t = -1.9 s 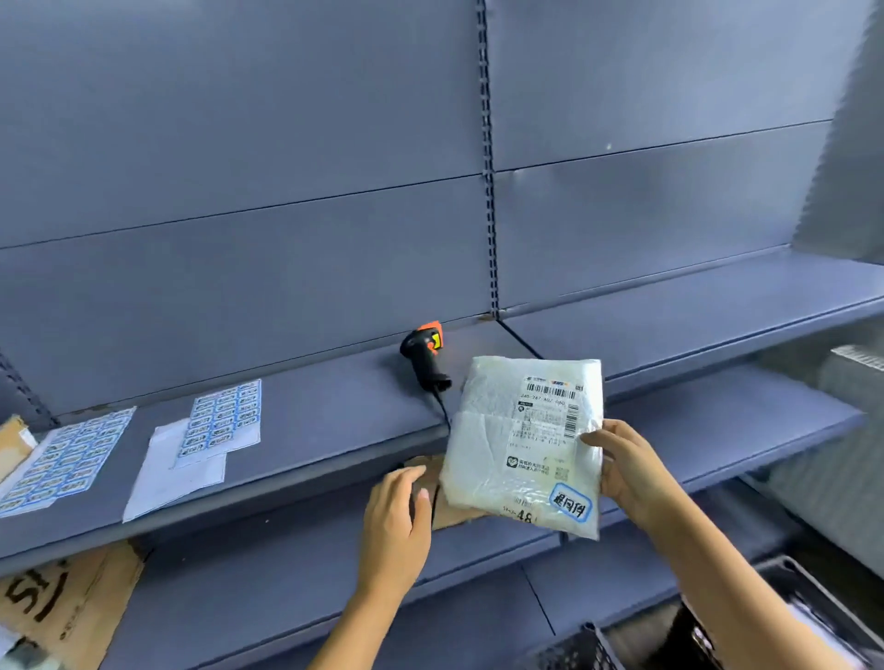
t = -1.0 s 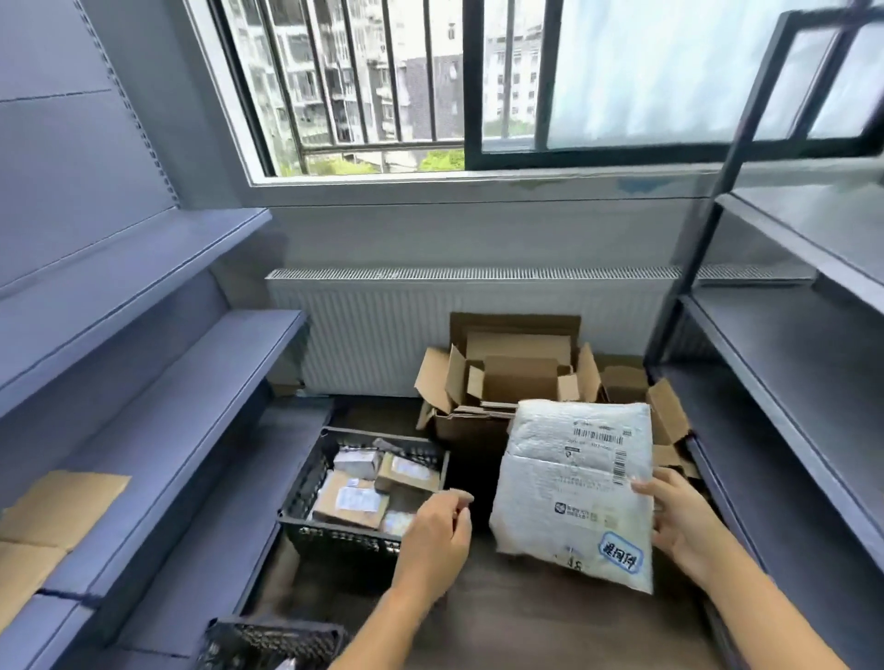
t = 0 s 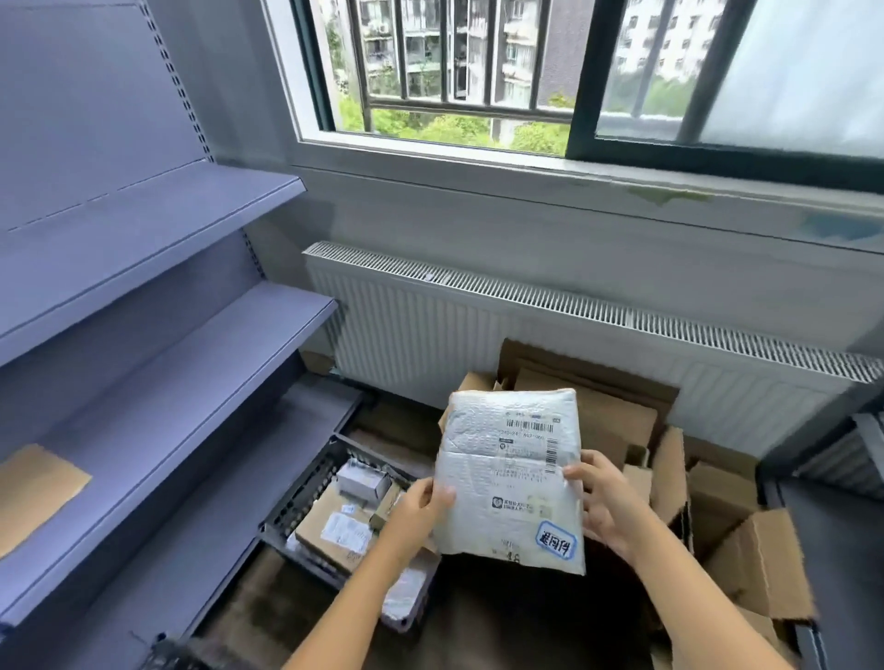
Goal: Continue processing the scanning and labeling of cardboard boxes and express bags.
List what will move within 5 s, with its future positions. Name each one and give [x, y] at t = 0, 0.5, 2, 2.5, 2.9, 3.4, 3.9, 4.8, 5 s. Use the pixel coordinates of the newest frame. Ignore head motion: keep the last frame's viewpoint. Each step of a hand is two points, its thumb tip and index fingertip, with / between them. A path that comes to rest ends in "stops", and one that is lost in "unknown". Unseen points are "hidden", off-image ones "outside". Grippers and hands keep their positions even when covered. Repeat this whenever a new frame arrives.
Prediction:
small white padded mailer: [511, 477] [348, 453] [378, 553] [375, 549] [372, 557] [372, 557] hidden hidden hidden
left hand: [459, 481]/[453, 485] [318, 492]/[314, 493] [380, 577]/[369, 580] [373, 574]/[368, 572] [304, 583]/[305, 575] outside outside outside outside
right hand: [558, 476]/[557, 461] [381, 424]/[376, 419] [389, 501]/[390, 496] [381, 504]/[382, 498] [325, 521]/[323, 516] outside outside outside outside

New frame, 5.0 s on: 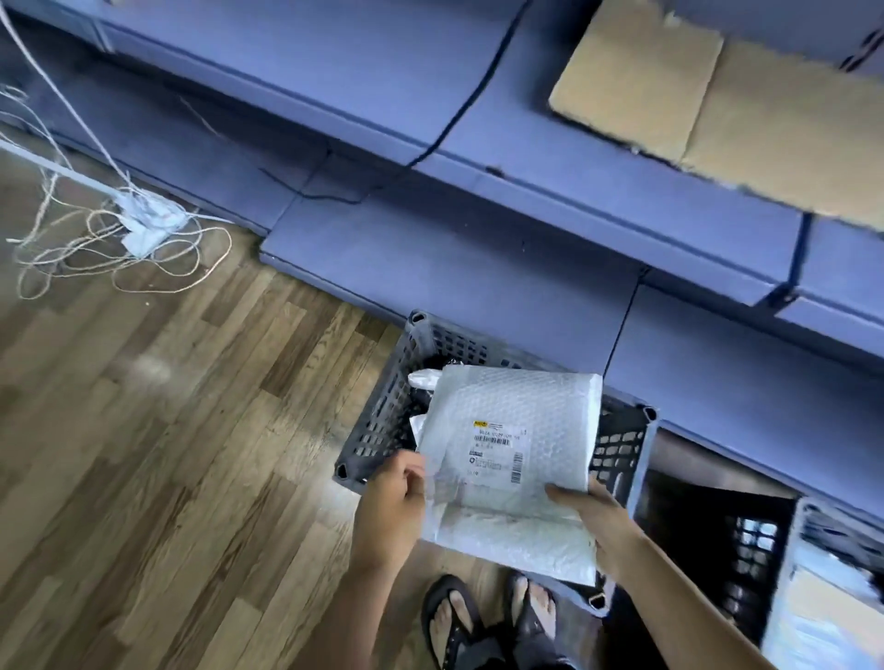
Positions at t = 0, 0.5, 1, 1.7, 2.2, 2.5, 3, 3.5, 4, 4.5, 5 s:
left hand: [415, 472]/[431, 464] outside unknown

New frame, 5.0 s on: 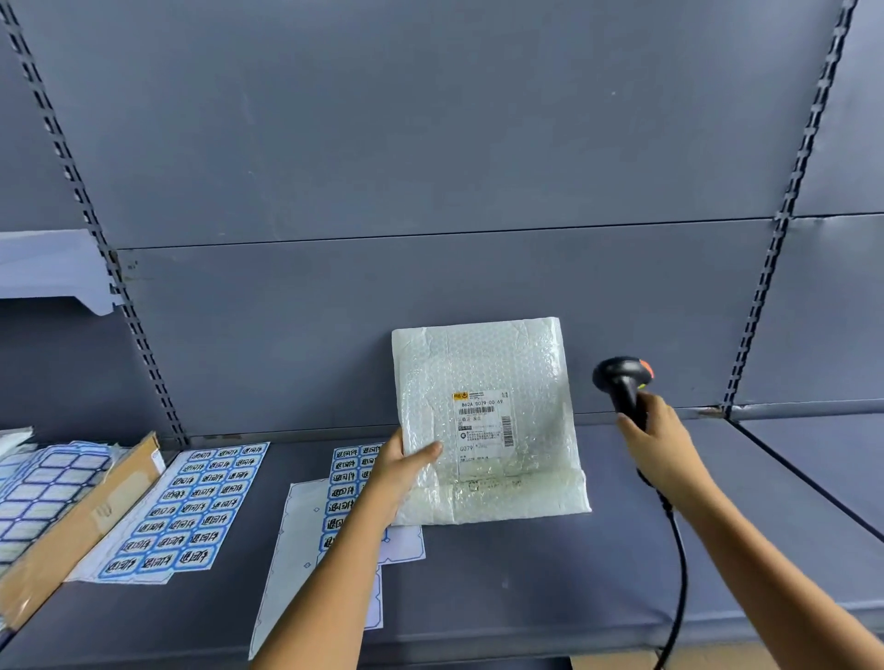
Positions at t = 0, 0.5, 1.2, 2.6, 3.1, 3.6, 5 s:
large bubble mailer with yellow logo: [486, 423] [486, 422] [527, 465] [549, 501] stops
black and orange barcode scanner: [627, 392] [633, 436] [632, 460] stops
partly used sheet of blue stickers: [349, 497] [349, 497] [349, 497] [380, 488] [379, 490] [374, 493] [366, 497]
left hand: [446, 439]/[427, 421] [447, 438]/[426, 421] [401, 419]/[407, 460] [386, 550]/[369, 504] [372, 547]/[363, 520] [365, 544]/[362, 531] [360, 542]/[363, 544]
right hand: [622, 418]/[628, 420] [629, 470]/[646, 444] [583, 447]/[584, 445] [378, 515]/[382, 502] [371, 544]/[380, 507] [362, 547]/[386, 505] [369, 546]/[391, 499]

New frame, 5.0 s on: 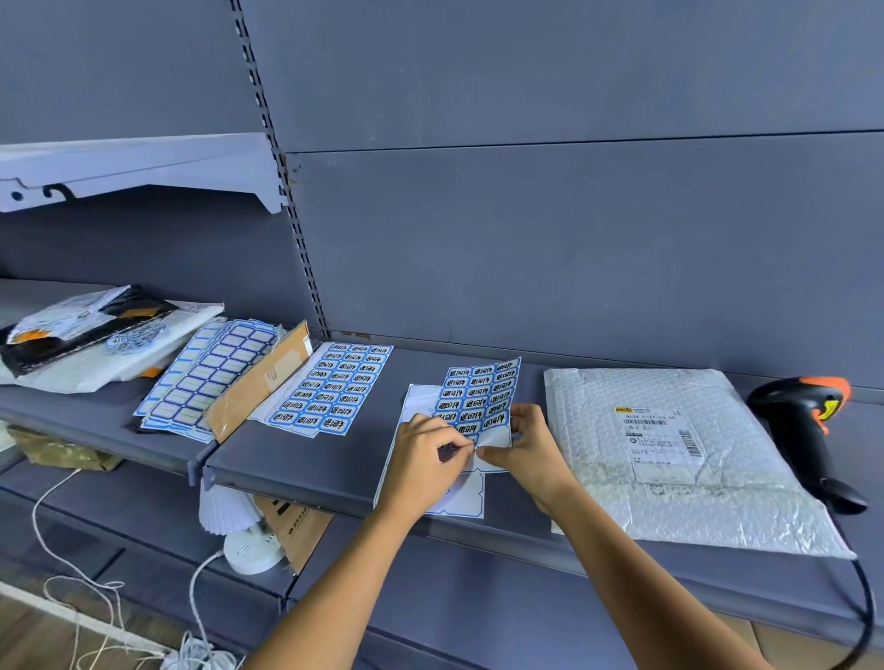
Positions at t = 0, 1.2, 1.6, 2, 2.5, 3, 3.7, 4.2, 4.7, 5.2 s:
single blue-bordered sticker: hidden hidden [463, 440] [459, 431] [455, 426] [472, 426] [552, 340] [758, 447] [751, 458] [761, 463]
left hand: [468, 444]/[470, 447] [472, 440]/[469, 443] [465, 440]/[471, 445] [459, 429]/[461, 438] [440, 425]/[446, 430] [457, 425]/[461, 433] [493, 392]/[501, 391] [690, 432]/[695, 427] [725, 461]/[751, 434] [732, 474]/[759, 437]
right hand: [475, 450]/[500, 414] [476, 450]/[496, 410] [474, 448]/[496, 411] [485, 449]/[488, 393] [491, 450]/[489, 407] [484, 420]/[488, 450] [566, 354]/[565, 364] [810, 461]/[801, 485] [797, 463]/[783, 469] [781, 505]/[764, 480]

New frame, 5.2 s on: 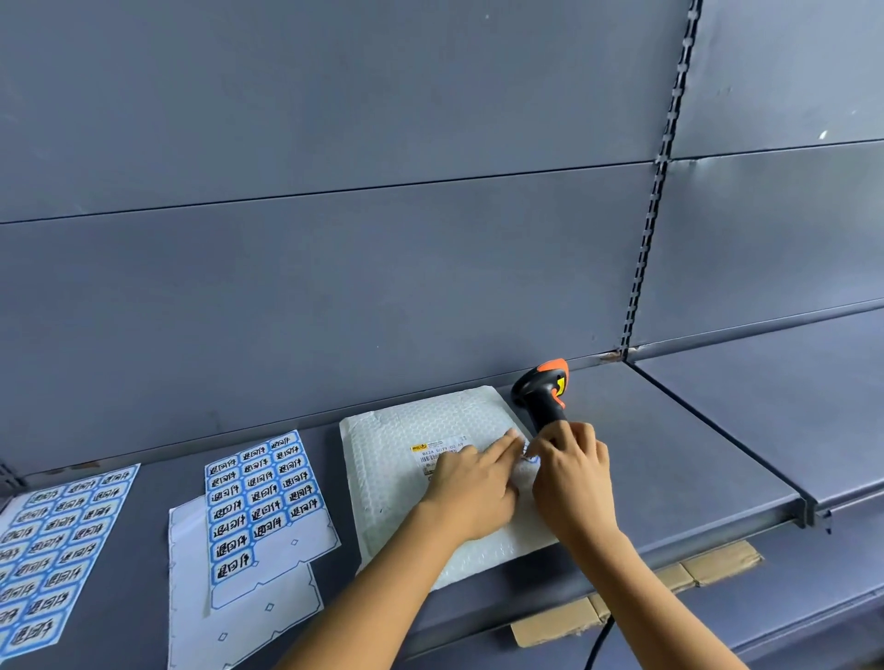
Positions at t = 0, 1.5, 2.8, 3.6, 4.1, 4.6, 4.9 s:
large bubble mailer with yellow logo: [449, 477] [444, 483] hidden hidden outside outside outside
single blue-bordered sticker: [529, 453] [522, 469] hidden hidden hidden outside outside
left hand: [511, 474]/[522, 431] [428, 491]/[427, 479] outside unknown
right hand: [550, 483]/[535, 467] [510, 512]/[495, 462] unknown

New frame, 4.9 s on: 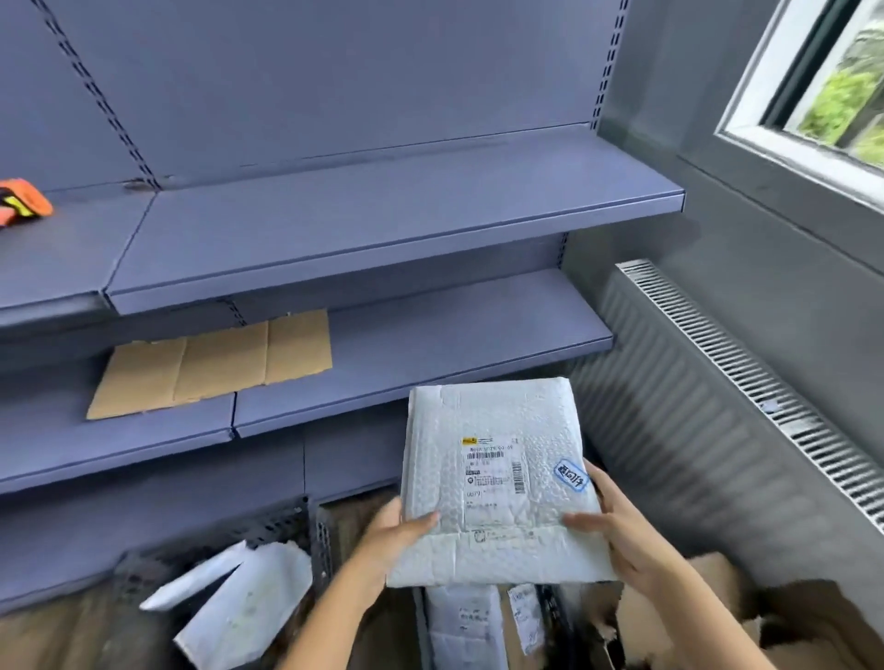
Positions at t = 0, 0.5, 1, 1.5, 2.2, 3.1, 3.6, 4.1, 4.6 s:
large bubble mailer with yellow logo: [497, 482] [468, 529] [469, 560] [469, 557] [471, 552] [495, 544] [495, 544] hidden hidden
single blue-bordered sticker: [570, 475] [511, 488] [501, 525] [494, 527] [493, 529] [420, 530] hidden hidden hidden
left hand: [443, 522]/[433, 502] [434, 551]/[425, 536] [448, 567]/[440, 557] [453, 579]/[432, 553] [463, 609]/[458, 573] [272, 610]/[261, 580] [122, 648]/[121, 619] [134, 659]/[130, 636] outside/[172, 660]
right hand: [553, 529]/[557, 464] [559, 526]/[562, 518] [500, 557]/[503, 554] [490, 570]/[488, 567] [481, 590]/[468, 559] [321, 592]/[312, 560] [171, 629]/[180, 596] [158, 608]/[182, 573] [160, 601]/[179, 579]

